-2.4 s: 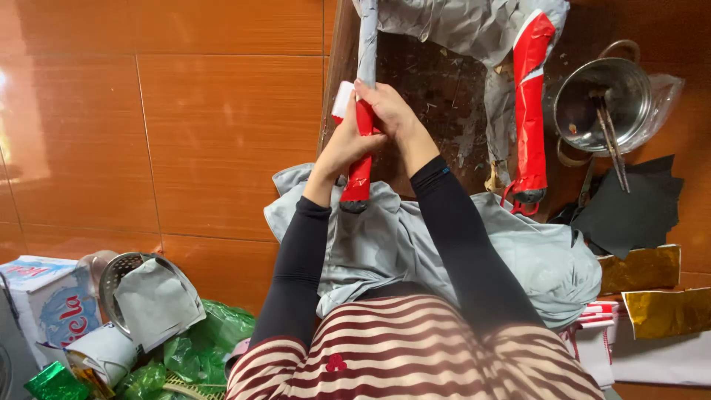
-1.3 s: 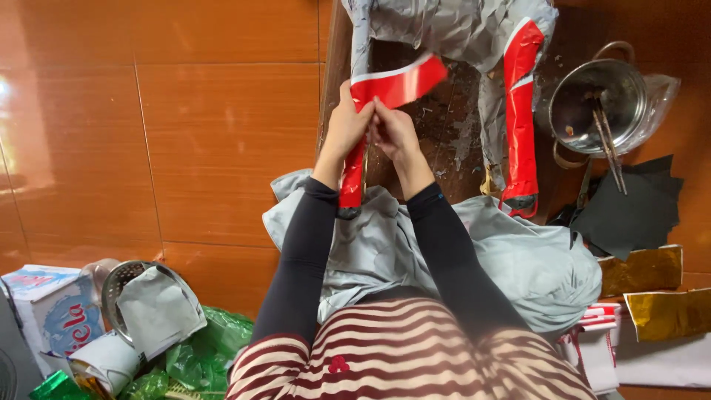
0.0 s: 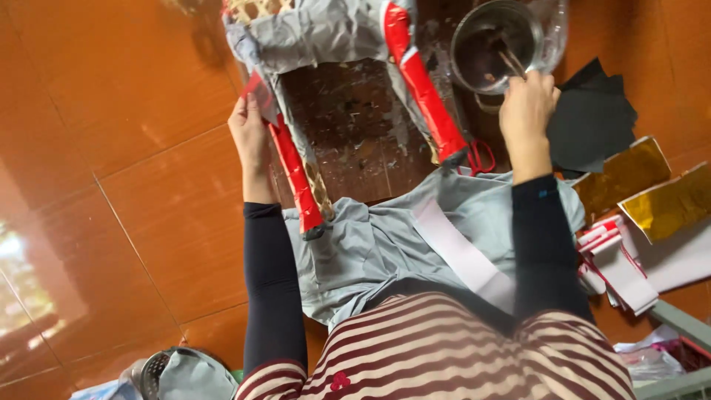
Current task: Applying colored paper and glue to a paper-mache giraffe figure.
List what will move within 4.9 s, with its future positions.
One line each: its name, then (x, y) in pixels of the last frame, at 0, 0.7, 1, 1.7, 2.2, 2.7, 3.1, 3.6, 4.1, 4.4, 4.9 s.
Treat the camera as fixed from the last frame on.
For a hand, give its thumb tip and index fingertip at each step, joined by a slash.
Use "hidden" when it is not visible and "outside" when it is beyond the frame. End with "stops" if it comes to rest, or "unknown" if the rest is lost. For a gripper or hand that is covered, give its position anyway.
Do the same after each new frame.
paper-mache giraffe figure: (328, 44) (322, 43) (327, 40) (324, 48) (324, 47) (324, 46) (314, 43) (309, 38) (311, 46) (313, 46) (321, 30)
red paper strip with white back: (262, 100) (259, 97) (267, 97) (281, 99) (271, 96) (272, 92) (292, 98) (278, 104) (269, 121) (277, 121) (292, 109)
wooden glue stick: (513, 64) (474, 92) (463, 96) (291, 120) (419, 24) (503, 95) stops
left hand: (251, 93)/(260, 82) (248, 99)/(257, 89) (249, 106)/(250, 92) (262, 130)/(240, 92) (259, 120)/(240, 90) (241, 100)/(247, 82) (221, 104)/(239, 83) (269, 115)/(250, 110) (263, 126)/(205, 116) (279, 112)/(234, 91) (285, 97)/(255, 80)
right hand: (509, 84)/(507, 76) (500, 127)/(492, 119) (462, 127)/(451, 122) (311, 147)/(297, 137) (423, 96)/(416, 77) (335, 161)/(327, 151) (277, 119)/(277, 122) (283, 118)/(285, 126) (254, 108)/(251, 113) (259, 111)/(244, 111) (278, 203)/(282, 177)

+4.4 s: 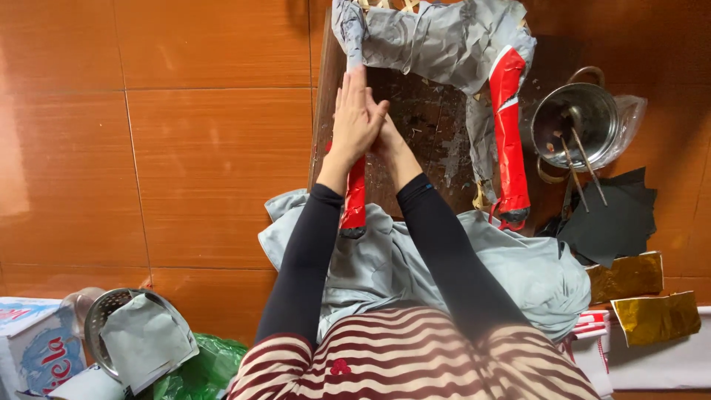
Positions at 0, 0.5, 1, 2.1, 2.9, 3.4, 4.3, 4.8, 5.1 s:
paper-mache giraffe figure: (431, 53) (446, 53) (469, 78) (425, 112) (402, 91) (405, 151) stops
red paper strip with white back: (357, 106) (366, 100) (378, 79) (406, 148) (394, 134) stops
black paper sheet: (609, 222) (609, 222) (609, 222) (609, 222) (609, 222) (617, 224) (412, 222) (414, 221) (415, 210)
left hand: (383, 101)/(357, 63) (384, 88)/(360, 59) (355, 164)/(355, 154) (392, 181)/(406, 174) (394, 229)/(397, 226) (401, 232)/(405, 229) (381, 216)/(399, 218) (377, 209)/(399, 210) (376, 205)/(404, 209)
right hand: (364, 91)/(345, 84) (346, 185)/(354, 160) (359, 145)/(364, 130) (579, 237)/(581, 240) (572, 216)/(585, 219) (578, 223)/(586, 221) (443, 217)/(452, 198) (462, 228)/(473, 192) (422, 237)/(419, 227)

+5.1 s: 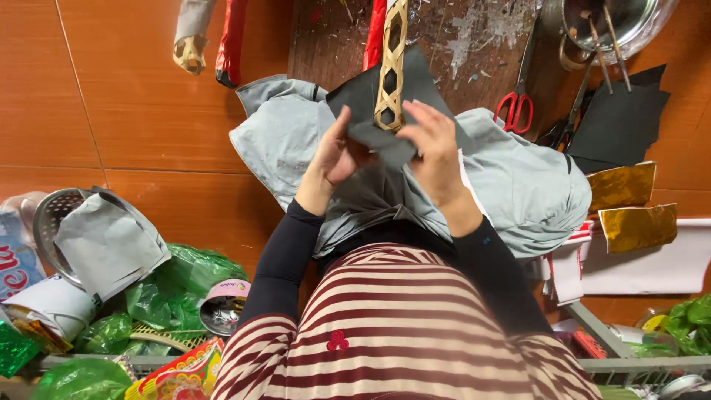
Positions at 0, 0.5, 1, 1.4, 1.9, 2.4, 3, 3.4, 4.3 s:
paper-mache giraffe figure: (380, 28) (380, 28) (402, 16) (402, 14) (409, 19) (410, 23) (407, 39) (420, 27) outside
wooden glue stick: (600, 56) (600, 56) (600, 56) (600, 56) (600, 56) (600, 56) (600, 56) (600, 56) (617, 19)
black paper sheet: (394, 117) (396, 100) (403, 98) (415, 97) (415, 97) (406, 92) (395, 104) (398, 110) (403, 106)
red paper strip with white back: (469, 183) (469, 183) (469, 183) (469, 183) (469, 183) (469, 183) (469, 183) (457, 188) (609, 153)
left hand: (348, 109)/(381, 115) (386, 104)/(393, 95) (402, 79)/(386, 48) (411, 86)/(398, 47) (412, 82)/(413, 62) (409, 83)/(409, 59) (412, 83)/(405, 81) (414, 86)/(409, 83) (417, 84)/(415, 76)
right hand: (399, 149)/(396, 135) (403, 95)/(414, 93) (403, 72)/(419, 75) (462, 58)/(450, 64) (411, 94)/(414, 90) (416, 88)/(413, 86) (444, 131)/(449, 110) (463, 180)/(470, 169) (587, 2)/outside

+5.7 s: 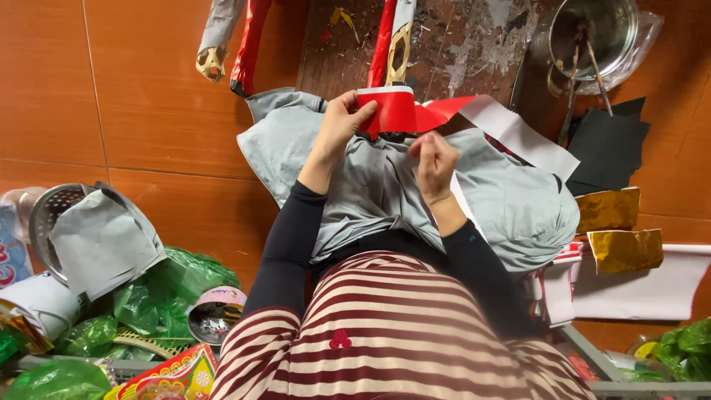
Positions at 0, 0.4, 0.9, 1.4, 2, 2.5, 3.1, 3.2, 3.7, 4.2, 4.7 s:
paper-mache giraffe figure: (391, 31) (391, 31) (391, 31) (396, 15) outside outside outside outside outside outside outside
black paper sheet: (392, 136) (392, 136) hidden hidden hidden (411, 148) (402, 154) (400, 153) (403, 154) (397, 153) (395, 155)
red paper strip with white back: (450, 111) (460, 115) (467, 112) (476, 108) (433, 169) (406, 166) (342, 137) (334, 137) (332, 132) (332, 138) (428, 41)
left hand: (373, 102)/(375, 99) (375, 104)/(378, 105) (399, 121)/(382, 94) (410, 127)/(396, 93) (388, 113)/(410, 111) (400, 127)/(385, 97) (380, 133)/(385, 141) (380, 137)/(386, 137) (363, 113)/(331, 95) (363, 99)/(371, 89) (472, 117)/(474, 65)
right hand: (423, 138)/(414, 141) (427, 113)/(427, 104) (429, 116)/(434, 111) (402, 123)/(408, 95) (390, 110)/(421, 81) (407, 99)/(394, 102) (405, 98)/(385, 105) (404, 99)/(380, 105) (403, 99)/(396, 105) (399, 99)/(392, 101) (449, 101)/(438, 76)

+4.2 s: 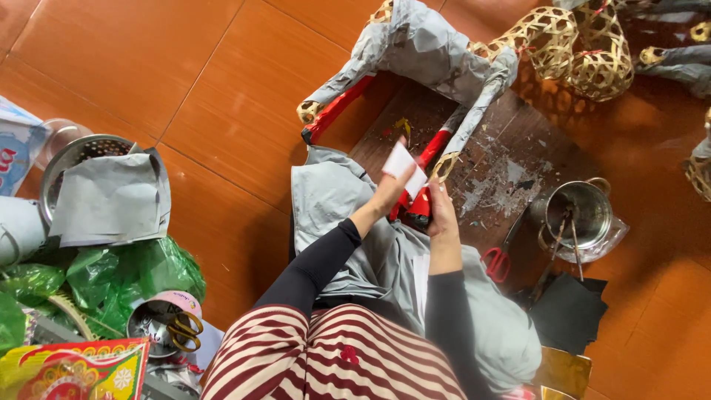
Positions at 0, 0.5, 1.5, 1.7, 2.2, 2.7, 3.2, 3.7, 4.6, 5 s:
paper-mache giraffe figure: (428, 61) (423, 66) (442, 108) (443, 110) (474, 121) (428, 70) (425, 71) (433, 73) (434, 56) (429, 56)
black paper sheet: (417, 220) (414, 220) (408, 220) (413, 221) (413, 216) (399, 214) (394, 216) (402, 229) (390, 218) (390, 223)
red paper strip with white back: (407, 176) (494, 147) (476, 180) (471, 177) (452, 100) (466, 163) (481, 179) (433, 162) (483, 164) (466, 173)
left hand: (411, 165)/(417, 162) (491, 216)/(507, 179) (438, 196)/(435, 169) (443, 200)/(440, 161) (469, 102)/(474, 81) (442, 164)/(437, 134) (437, 178)/(433, 145) (443, 203)/(438, 151) (453, 156)/(450, 139) (443, 159)/(437, 139)
right hand: (437, 178)/(429, 178) (470, 199)/(469, 176) (435, 168)/(428, 171) (439, 166)/(431, 166) (432, 167)/(468, 158) (449, 172)/(445, 180) (507, 211)/(522, 212) (446, 152)/(435, 150) (456, 161)/(450, 166) (452, 142)/(449, 148)

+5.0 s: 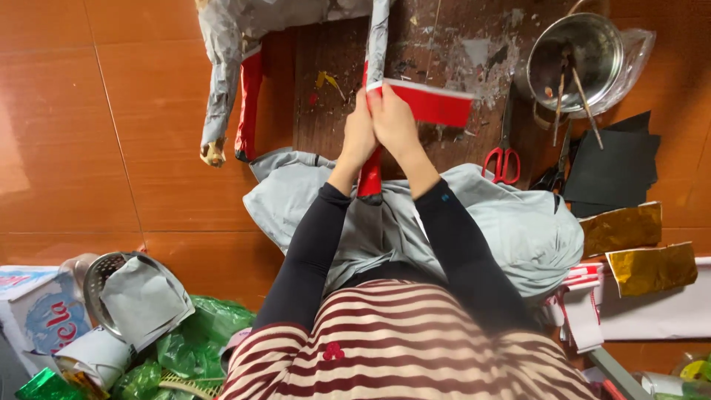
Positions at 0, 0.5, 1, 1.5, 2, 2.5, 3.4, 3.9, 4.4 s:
paper-mache giraffe figure: (294, 17) (291, 15) (289, 12) (295, 6) outside (300, 3) (300, 18) stops
wooden glue stick: (559, 107) (559, 107) (559, 107) (559, 107) (559, 107) (559, 107) (494, 152) (395, 102) (486, 79)
black paper sheet: (370, 199) (373, 207) (370, 202) (360, 203) (366, 206) (370, 216) stops
red paper strip with white back: (411, 106) (358, 100) (404, 43) (399, 74) (355, 71) (379, 64) (374, 72) (376, 68) (373, 74)
left hand: (381, 106)/(365, 89) (392, 127)/(351, 77) (406, 51)/outside (384, 92)/(370, 70) (395, 118)/(359, 53) (378, 59)/(366, 22) (373, 53)/(382, 39) (372, 79)/(376, 36) (373, 81)/(376, 36)
right hand: (372, 90)/(377, 93) (369, 71)/(356, 76) (394, 72)/(385, 72) (400, 88)/(391, 102) (380, 39)/(361, 40) (460, 75)/(469, 65) (486, 153)/(482, 142) (413, 137)/(408, 117) (472, 119)/(477, 95)

